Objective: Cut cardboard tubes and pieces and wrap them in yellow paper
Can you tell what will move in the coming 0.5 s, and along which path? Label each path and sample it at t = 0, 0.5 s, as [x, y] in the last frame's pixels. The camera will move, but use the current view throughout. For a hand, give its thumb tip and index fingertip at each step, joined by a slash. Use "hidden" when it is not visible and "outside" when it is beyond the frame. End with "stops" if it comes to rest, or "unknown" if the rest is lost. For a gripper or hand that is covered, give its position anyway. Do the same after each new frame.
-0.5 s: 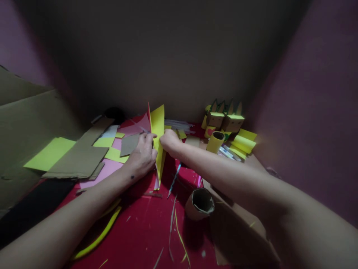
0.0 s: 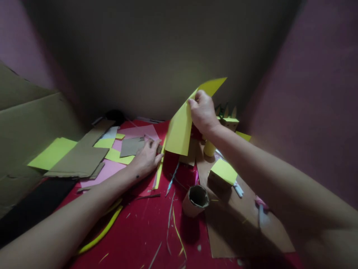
large yellow paper sheet: [183, 123] [175, 125]
pink and red paper sheets: [141, 138] [153, 182]
left hand: [161, 154]/[163, 142] [123, 123]/[146, 121]
right hand: [190, 100]/[188, 102] [223, 103]/[229, 105]

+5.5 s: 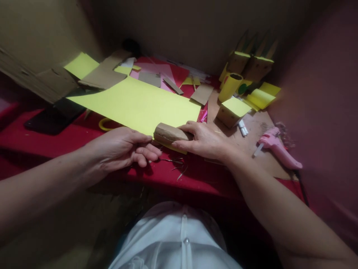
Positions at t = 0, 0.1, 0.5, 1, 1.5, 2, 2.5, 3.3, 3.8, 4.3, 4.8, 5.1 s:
left hand: [154, 140]/[156, 142] [154, 140]/[156, 143] [143, 135]/[145, 132] [163, 140]/[169, 127] [161, 140]/[169, 128] stops

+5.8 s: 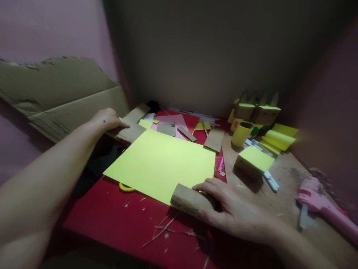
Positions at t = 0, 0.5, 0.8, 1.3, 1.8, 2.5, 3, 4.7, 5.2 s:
brown cardboard tube: [190, 202] [191, 201] [190, 201] [191, 200] [192, 200] [193, 199] [200, 196] [197, 204] [196, 204]
L-shaped cardboard piece: [131, 127] [140, 125] [146, 138] [155, 157] [162, 155] [164, 148] [166, 139] [195, 174] [191, 165]
right hand: [200, 212]/[192, 193] [200, 211]/[193, 193] [201, 211]/[193, 193] [200, 211]/[194, 190] [201, 209]/[194, 193] [203, 208]/[195, 195] [210, 207]/[199, 189] [209, 214]/[199, 196] [209, 215]/[200, 195]

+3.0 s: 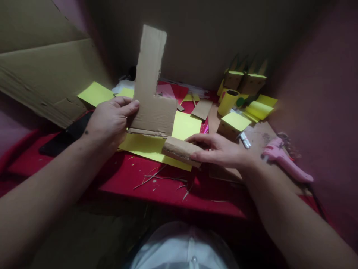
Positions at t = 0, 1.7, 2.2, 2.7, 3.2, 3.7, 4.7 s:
brown cardboard tube: [182, 152] [177, 158] [174, 159] [184, 157] [190, 162] [204, 151] [217, 157]
L-shaped cardboard piece: [149, 101] [179, 138] [175, 130] [169, 119] [154, 104] [151, 98] [168, 147]
left hand: [143, 105]/[144, 105] [173, 143]/[170, 142] unknown
right hand: [189, 157]/[182, 148] [189, 163]/[182, 153] [189, 163]/[183, 153] [197, 163]/[189, 152] [204, 168]/[193, 156] [218, 160]/[204, 148] [229, 162]/[218, 148]

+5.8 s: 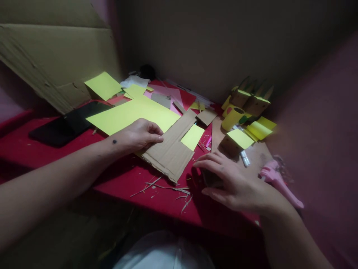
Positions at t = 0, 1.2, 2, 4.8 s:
brown cardboard tube: [213, 178] [224, 184] [224, 184] [242, 157]
L-shaped cardboard piece: [172, 147] [146, 156] [173, 157] [181, 178]
yellow-handled scissors: hidden hidden [128, 141] [133, 132]
left hand: [165, 140]/[164, 140] [145, 136]/[149, 135] [125, 139]/[130, 132] [157, 166]/[153, 146]
right hand: [204, 189]/[193, 172] [195, 143]/[184, 112] [184, 165]/[181, 168] [235, 176]/[233, 147]

